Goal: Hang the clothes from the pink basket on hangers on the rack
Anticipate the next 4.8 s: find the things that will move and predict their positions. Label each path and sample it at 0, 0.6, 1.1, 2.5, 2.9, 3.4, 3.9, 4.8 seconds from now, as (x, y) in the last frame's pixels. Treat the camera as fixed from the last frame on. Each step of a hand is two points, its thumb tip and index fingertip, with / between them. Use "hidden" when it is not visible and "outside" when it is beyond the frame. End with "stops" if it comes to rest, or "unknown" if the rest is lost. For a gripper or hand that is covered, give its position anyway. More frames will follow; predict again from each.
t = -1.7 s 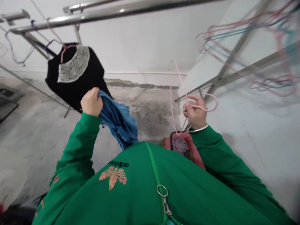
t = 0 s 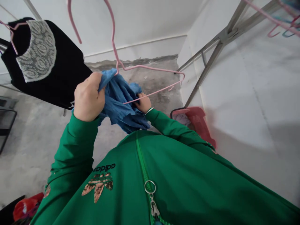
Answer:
blue ruffled dress: (121, 103) (115, 111) (111, 105) (137, 104) (138, 99) (132, 99) (129, 104) (146, 99)
pink wire hanger: (124, 75) (98, 91) (91, 86) (121, 78) (119, 79) (106, 81) (109, 86) (136, 67)
left hand: (102, 82)/(103, 82) (83, 101)/(85, 101) (78, 99)/(79, 94) (104, 93)/(98, 81) (110, 85)/(112, 86) (100, 85)/(102, 86) (101, 90)/(104, 91) (101, 88)/(99, 87)
right hand: (134, 102)/(136, 96) (150, 82)/(147, 82) (147, 87)/(144, 76) (158, 69)/(159, 70) (172, 56)/(166, 55) (179, 57)/(168, 71) (165, 67)/(166, 63) (185, 61)/(181, 61)

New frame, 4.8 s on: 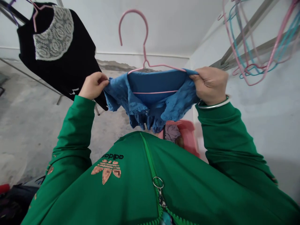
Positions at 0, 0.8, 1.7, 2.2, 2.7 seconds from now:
blue ruffled dress: (150, 101) (151, 104) (146, 112) (147, 113) (126, 95)
pink wire hanger: (148, 71) (154, 76) (131, 81) (123, 73) (61, 22)
left hand: (110, 82)/(108, 81) (126, 87)/(126, 82) (107, 84)/(109, 85) (81, 78)/(85, 72) (95, 114)/(100, 113)
right hand: (191, 75)/(186, 75) (195, 83)/(189, 84) (158, 84)/(157, 82) (141, 94)/(141, 99) (76, 43)/(86, 53)

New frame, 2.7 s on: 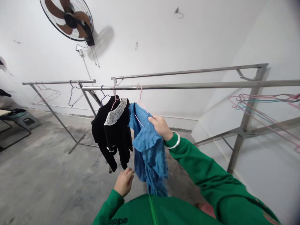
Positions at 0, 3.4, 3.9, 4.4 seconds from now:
blue ruffled dress: (149, 150) (115, 133) stops
left hand: (131, 175)/(135, 174) outside outside outside/(280, 193)
right hand: (147, 118)/(148, 122) outside outside unknown

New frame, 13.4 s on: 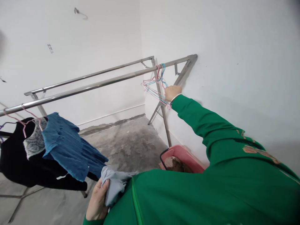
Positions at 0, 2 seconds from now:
light gray shirt: (115, 181) (118, 162)
pink wire hanger: (157, 84) (133, 156)
left hand: (109, 178)/(112, 169) (120, 150)/(122, 149)
right hand: (165, 95)/(167, 93) (133, 150)/(134, 153)

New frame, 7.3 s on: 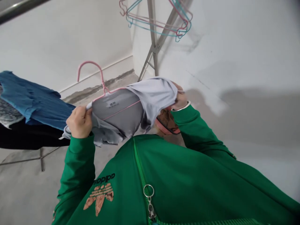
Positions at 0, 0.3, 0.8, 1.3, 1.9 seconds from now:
light gray shirt: (131, 109) (118, 114) (119, 114) (118, 115) (116, 116)
pink wire hanger: (107, 97) (107, 101) (101, 108) (100, 105) (108, 105)
left hand: (90, 109)/(90, 113) (88, 109)/(88, 112) (85, 116)/(85, 118) (82, 112)/(81, 113) (86, 113)/(87, 112)
right hand: (162, 89)/(155, 81) (178, 79)/(161, 89) (152, 93)/(151, 96) (158, 97)/(153, 90) (146, 105)/(144, 104)

